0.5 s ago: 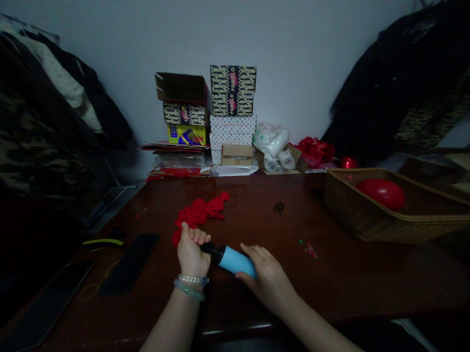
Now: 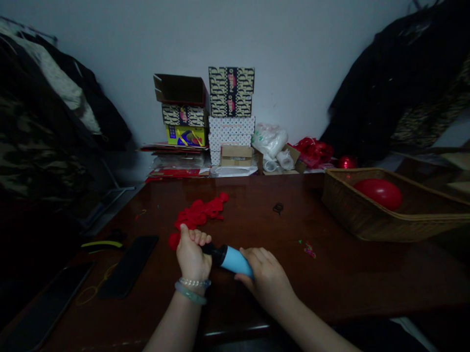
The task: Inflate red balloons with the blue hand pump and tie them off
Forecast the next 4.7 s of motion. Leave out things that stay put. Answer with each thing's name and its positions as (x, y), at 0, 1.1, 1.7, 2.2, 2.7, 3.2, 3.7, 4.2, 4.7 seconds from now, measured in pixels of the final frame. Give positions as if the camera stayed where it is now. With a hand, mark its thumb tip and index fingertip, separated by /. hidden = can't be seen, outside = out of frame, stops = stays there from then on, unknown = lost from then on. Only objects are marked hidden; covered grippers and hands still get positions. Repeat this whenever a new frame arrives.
blue hand pump: (231, 259) (238, 254) (234, 260) (238, 258) (245, 251) (243, 252) (231, 262) (237, 259) (238, 255)
red balloon: (174, 241) (168, 230) (169, 227) (166, 228) (165, 226) (177, 224) (169, 226) (158, 230) (169, 224)
left hand: (185, 221)/(192, 239) (179, 221)/(188, 239) (183, 219)/(191, 240) (182, 218)/(186, 237) (177, 218)/(177, 233) (192, 217)/(195, 236) (187, 218)/(187, 238) (173, 217)/(173, 237) (185, 216)/(191, 238)
right hand: (239, 278)/(240, 251) (247, 268)/(247, 247) (241, 277)/(243, 248) (247, 279)/(246, 248) (258, 268)/(254, 242) (253, 268)/(251, 243) (240, 284)/(240, 252) (250, 277)/(248, 250) (246, 271)/(244, 247)

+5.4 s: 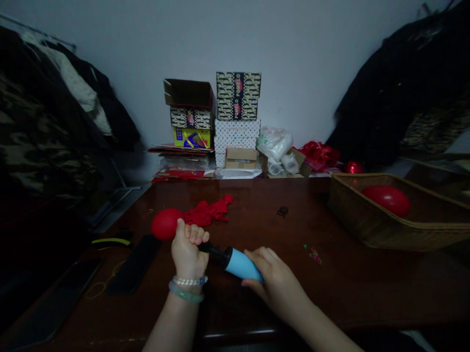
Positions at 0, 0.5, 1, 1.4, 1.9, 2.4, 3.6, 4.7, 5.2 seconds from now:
blue hand pump: (235, 261) (246, 259) (249, 258) (240, 260) (247, 256) (249, 255) (244, 254) (249, 247) (245, 255)
red balloon: (167, 225) (168, 227) (189, 224) (176, 225) (166, 228) (181, 226) (175, 228) (172, 229) (181, 225)
left hand: (183, 216)/(187, 236) (181, 216)/(184, 235) (208, 218)/(210, 237) (194, 217)/(194, 236) (178, 217)/(181, 236) (197, 218)/(201, 238) (190, 216)/(194, 236) (184, 217)/(187, 234) (199, 218)/(203, 238)
right hand: (244, 281)/(243, 253) (257, 277)/(254, 249) (257, 275)/(256, 249) (249, 278)/(248, 250) (260, 273)/(256, 246) (258, 270)/(256, 245) (253, 267)/(251, 247) (261, 260)/(257, 238) (254, 268)/(253, 246)

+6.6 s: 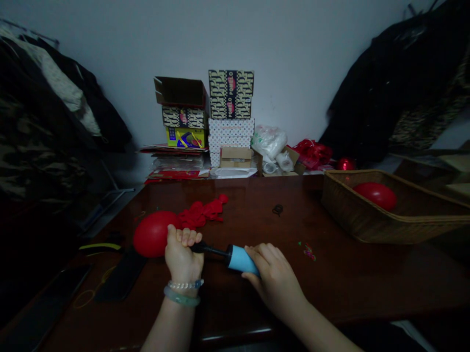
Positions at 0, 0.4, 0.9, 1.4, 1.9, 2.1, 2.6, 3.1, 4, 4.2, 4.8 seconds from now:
red balloon: (156, 235) (163, 233) (132, 238) (146, 237) (164, 236) (159, 229) (143, 236) (164, 235) (145, 237) (148, 236) (162, 232)
left hand: (174, 220)/(179, 241) (185, 221)/(191, 243) (153, 220)/(159, 243) (168, 223)/(176, 244) (186, 224)/(192, 245) (185, 220)/(187, 241) (164, 221)/(168, 240) (185, 222)/(190, 243) (163, 221)/(169, 242) (170, 222)/(176, 242) (185, 220)/(188, 242)
right hand: (246, 271)/(244, 249) (240, 276)/(242, 252) (246, 267)/(244, 245) (247, 266)/(246, 249) (241, 276)/(242, 256) (238, 279)/(240, 255) (249, 273)/(247, 249) (244, 278)/(245, 255) (250, 273)/(248, 249) (249, 270)/(246, 250) (237, 279)/(239, 255)

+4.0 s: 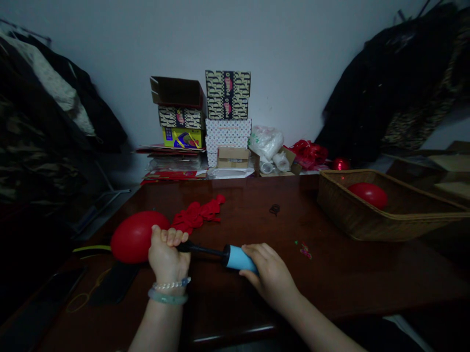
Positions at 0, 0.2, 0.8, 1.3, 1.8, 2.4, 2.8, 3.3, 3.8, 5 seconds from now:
blue hand pump: (233, 257) (232, 255) (224, 260) (228, 261) (233, 257) (227, 261) (226, 259) (232, 259) (219, 264) (226, 268)
red balloon: (139, 238) (142, 236) (156, 232) (124, 237) (155, 236) (158, 231) (136, 236) (164, 233) (148, 236) (163, 240)
left hand: (158, 221)/(163, 242) (164, 222)/(171, 241) (180, 220)/(182, 241) (154, 221)/(155, 242) (172, 221)/(177, 242) (182, 221)/(183, 241) (160, 223)/(159, 242) (185, 224)/(186, 243) (173, 222)/(176, 243) (181, 227)/(186, 247)
right hand: (244, 271)/(242, 248) (242, 269)/(240, 249) (231, 277)/(233, 254) (240, 278)/(239, 253) (243, 272)/(241, 250) (234, 279)/(236, 255) (238, 276)/(237, 250) (239, 276)/(239, 252) (227, 283)/(229, 256) (232, 284)/(233, 259)

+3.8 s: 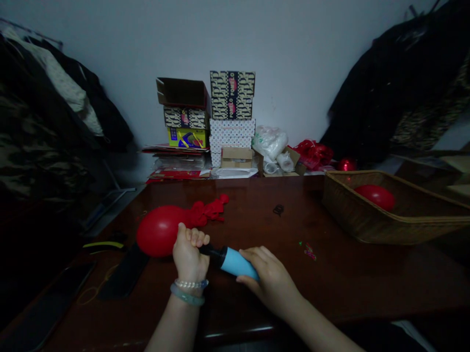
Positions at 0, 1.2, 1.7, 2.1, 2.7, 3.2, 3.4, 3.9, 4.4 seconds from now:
blue hand pump: (231, 261) (237, 265) (234, 266) (239, 263) (236, 263) (235, 260) (238, 258) (242, 258) (238, 261)
red balloon: (163, 232) (177, 236) (168, 234) (149, 238) (168, 236) (155, 236) (144, 238) (156, 237) (170, 234)
left hand: (186, 219)/(188, 239) (194, 224)/(198, 244) (190, 223)/(195, 243) (169, 222)/(173, 241) (187, 224)/(192, 242) (179, 222)/(180, 241) (170, 224)/(171, 241) (178, 222)/(183, 241) (192, 222)/(195, 242)
right hand: (238, 280)/(239, 253) (242, 280)/(243, 257) (241, 286)/(242, 257) (251, 281)/(247, 253) (241, 277)/(241, 253) (244, 277)/(243, 252) (250, 274)/(246, 249) (251, 272)/(248, 248) (246, 277)/(243, 253)

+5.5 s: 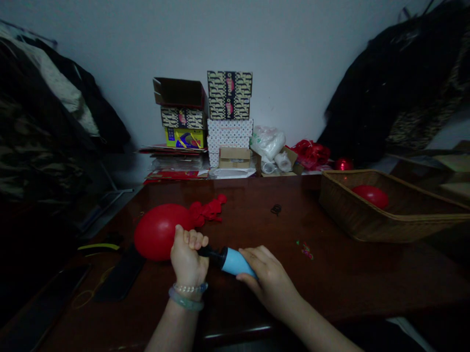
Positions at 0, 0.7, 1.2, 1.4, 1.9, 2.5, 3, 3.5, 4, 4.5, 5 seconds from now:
red balloon: (163, 233) (138, 238) (154, 233) (167, 230) (141, 233) (141, 237) (155, 234) (139, 236) (149, 243) (164, 236) (143, 240)
left hand: (180, 221)/(186, 243) (164, 222)/(162, 239) (179, 220)/(182, 240) (186, 220)/(190, 242) (166, 219)/(165, 239) (170, 222)/(172, 241) (179, 222)/(185, 243) (161, 222)/(161, 243) (171, 222)/(175, 242) (187, 222)/(192, 242) (173, 224)/(172, 241)
right hand: (238, 275)/(236, 250) (238, 278)/(236, 250) (238, 275)/(236, 250) (238, 275)/(236, 251) (235, 279)/(233, 250) (241, 271)/(236, 247) (234, 277)/(232, 252) (236, 279)/(234, 251) (249, 268)/(244, 246) (239, 276)/(237, 252) (247, 279)/(245, 251)

